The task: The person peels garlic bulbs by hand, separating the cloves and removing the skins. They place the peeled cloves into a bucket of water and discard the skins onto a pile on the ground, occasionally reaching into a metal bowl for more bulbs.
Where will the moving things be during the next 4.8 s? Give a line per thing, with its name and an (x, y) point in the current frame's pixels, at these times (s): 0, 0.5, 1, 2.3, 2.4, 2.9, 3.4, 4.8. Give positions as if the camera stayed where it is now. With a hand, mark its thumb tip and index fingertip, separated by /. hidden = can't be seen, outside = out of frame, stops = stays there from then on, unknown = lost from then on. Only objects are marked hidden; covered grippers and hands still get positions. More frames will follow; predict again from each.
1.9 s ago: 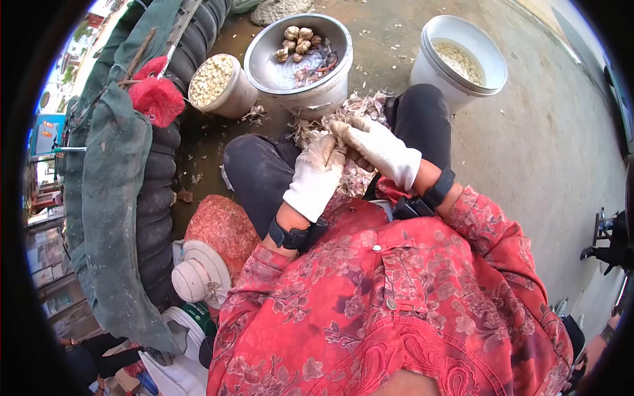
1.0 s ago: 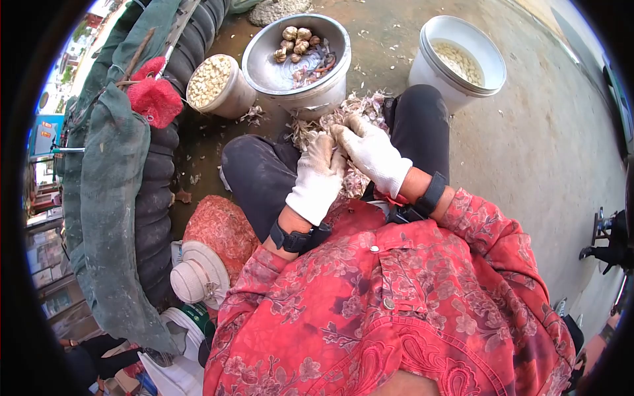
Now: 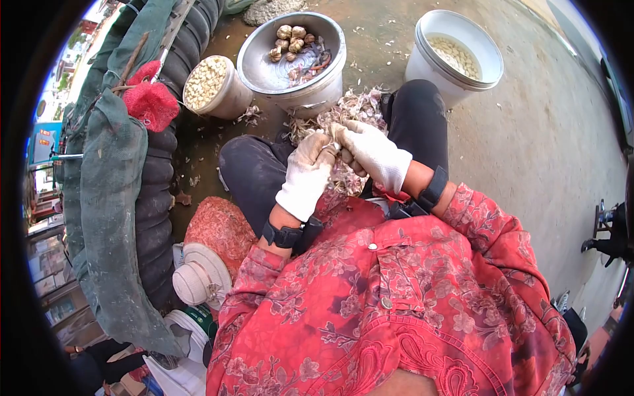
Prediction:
small garlic clove: (337, 146) (339, 141) (341, 136) (334, 131) hidden hidden hidden (312, 150)
garlic remnant with stem and skin: (331, 144) (325, 140) (318, 136) hidden hidden hidden hidden hidden
left hand: (330, 150)/(333, 148) (329, 149)/(335, 149) (320, 139)/(325, 139) (333, 133)/(335, 123) (329, 133)/(330, 124) (336, 142)/(334, 134) (326, 141)/(323, 145) (310, 132)/(321, 128)
right hand: (336, 134)/(337, 147) (328, 142)/(334, 149) (335, 143)/(330, 142) (347, 109)/(332, 119) (344, 116)/(335, 124) (332, 128)/(334, 144) (335, 130)/(336, 143) (339, 129)/(340, 145)

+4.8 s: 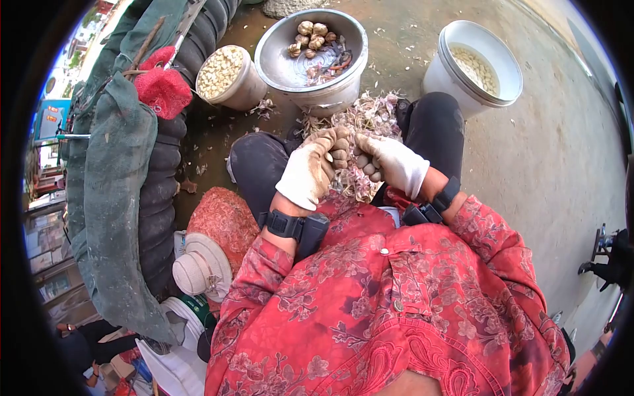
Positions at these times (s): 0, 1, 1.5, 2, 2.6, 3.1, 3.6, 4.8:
whole garlic bulb: (305, 28) (305, 28) (305, 28) (305, 28) (305, 28) (302, 27) (301, 25) (305, 59)
small knife with reddish handle: (339, 65) (339, 65) (339, 65) (326, 62) (310, 58) (298, 29) (319, 33) (317, 52)
left hand: (328, 138)/(340, 135) (331, 128)/(340, 126) (332, 76)/(335, 82) (306, 39)/(312, 45) (263, 23)/(275, 26) (258, 21)/(268, 24) (283, 26)/(292, 28) (287, 36)/(306, 42)
right hand: (358, 137)/(357, 153) (494, 64)/(470, 51) (376, 33)/(378, 46) (326, 63)/(326, 63) (313, 51)/(315, 48) (295, 30)/(308, 22) (294, 14)/(299, 22) (315, 44)/(317, 52)

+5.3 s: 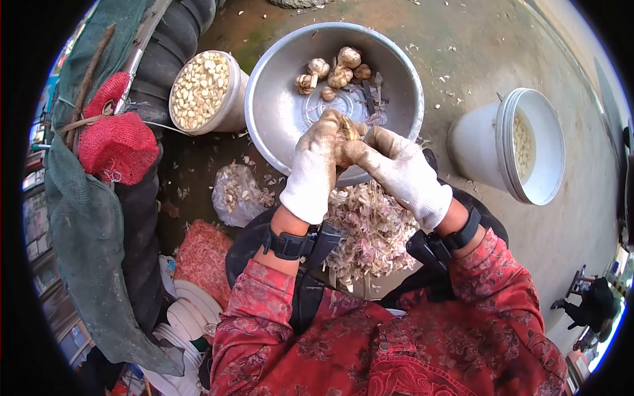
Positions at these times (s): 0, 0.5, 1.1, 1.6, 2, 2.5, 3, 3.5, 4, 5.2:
whole garlic bulb: (346, 135) (342, 149) (331, 149) (317, 138) (325, 147) (329, 153) (336, 147) (341, 148) (331, 146) (338, 159)
left hand: (327, 113)/(345, 125) (324, 122)/(342, 133) (316, 119)/(341, 126) (300, 111)/(332, 118) (305, 114)/(336, 122) (316, 117)/(333, 124) (323, 118)/(346, 122) (330, 119)/(347, 120) (319, 124)/(333, 136) (342, 129)/(352, 134)
right hand: (353, 148)/(350, 141) (348, 148)/(340, 148) (331, 180)/(330, 166) (350, 167)/(350, 154) (359, 146)/(354, 139) (358, 153)/(356, 151) (348, 157)/(340, 149) (343, 156)/(346, 165) (337, 195)/(343, 182) (351, 174)/(349, 166)

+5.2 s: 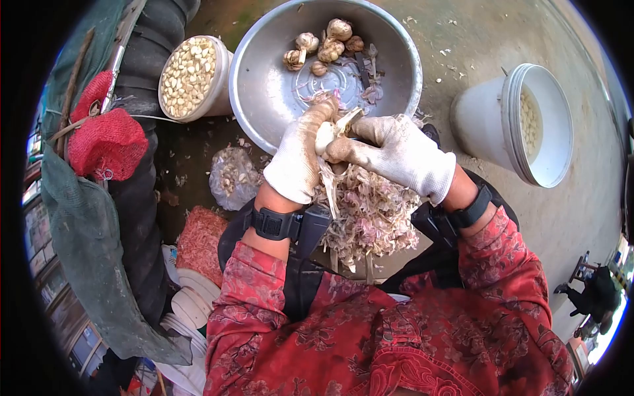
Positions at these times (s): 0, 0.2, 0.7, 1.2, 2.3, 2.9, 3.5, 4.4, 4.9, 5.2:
whole garlic bulb: (328, 137) (329, 138) (321, 129) (313, 124) (318, 128) (325, 134) (334, 123) (334, 127) (328, 127) (335, 137)
left hand: (328, 103)/(341, 109) (326, 110)/(346, 107) (309, 98)/(337, 105) (295, 94)/(325, 99) (305, 96)/(334, 103) (313, 97)/(333, 103) (317, 87)/(351, 103) (318, 93)/(339, 103) (313, 91)/(335, 106) (324, 97)/(345, 115)
right hand: (338, 153)/(338, 144) (337, 156)/(346, 156) (335, 176)/(347, 163) (349, 126)/(343, 120) (337, 175)/(345, 162) (354, 134)/(348, 129) (351, 127)/(340, 134) (336, 178)/(347, 167) (359, 125)/(352, 127) (356, 136)/(345, 133)

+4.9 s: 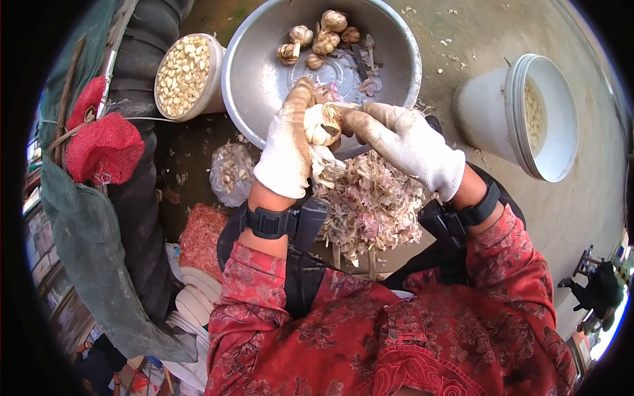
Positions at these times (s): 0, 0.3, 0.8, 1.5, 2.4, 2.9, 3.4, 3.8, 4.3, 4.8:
whole garlic bulb: (322, 124) (329, 133) (339, 121) (333, 121) (339, 117) (335, 118) (322, 117) (335, 130) (349, 117) (343, 121)
left hand: (304, 86)/(329, 101) (316, 92)/(339, 110) (322, 83)/(357, 107) (315, 86)/(352, 111) (324, 93)/(337, 95) (320, 87)/(342, 97) (298, 85)/(334, 93) (321, 90)/(341, 103) (334, 94)/(356, 100) (329, 92)/(351, 100)
right hand: (353, 121)/(347, 122) (350, 133)/(340, 129) (349, 120)/(343, 136) (335, 173)/(345, 165) (351, 130)/(345, 125) (342, 160)/(344, 148) (355, 124)/(354, 121) (355, 132)/(350, 125) (353, 120)/(345, 123) (345, 154)/(352, 146)

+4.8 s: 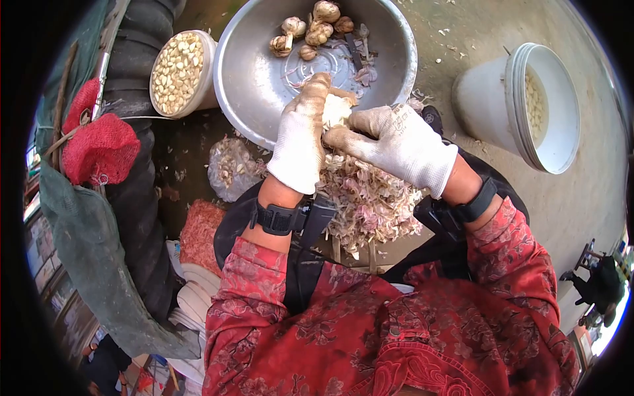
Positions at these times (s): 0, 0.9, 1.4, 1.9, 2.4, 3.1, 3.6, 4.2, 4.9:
whole garlic bulb: (335, 111) (323, 106) (334, 111) (332, 111) (331, 112) (315, 106) (322, 110) (327, 114) (276, 106)
left hand: (320, 82)/(344, 89) (302, 75)/(328, 81) (314, 78)/(341, 92) (314, 88)/(334, 86) (316, 86)/(339, 89) (319, 91)/(337, 90) (309, 88)/(330, 79) (311, 86)/(340, 90) (262, 78)/(296, 75)
right hand: (337, 145)/(345, 137) (359, 96)/(357, 108) (341, 126)/(337, 114) (336, 133)/(344, 131) (338, 138)/(345, 126) (346, 137)/(346, 117) (337, 135)/(331, 99) (340, 152)/(349, 139) (326, 117)/(337, 108)

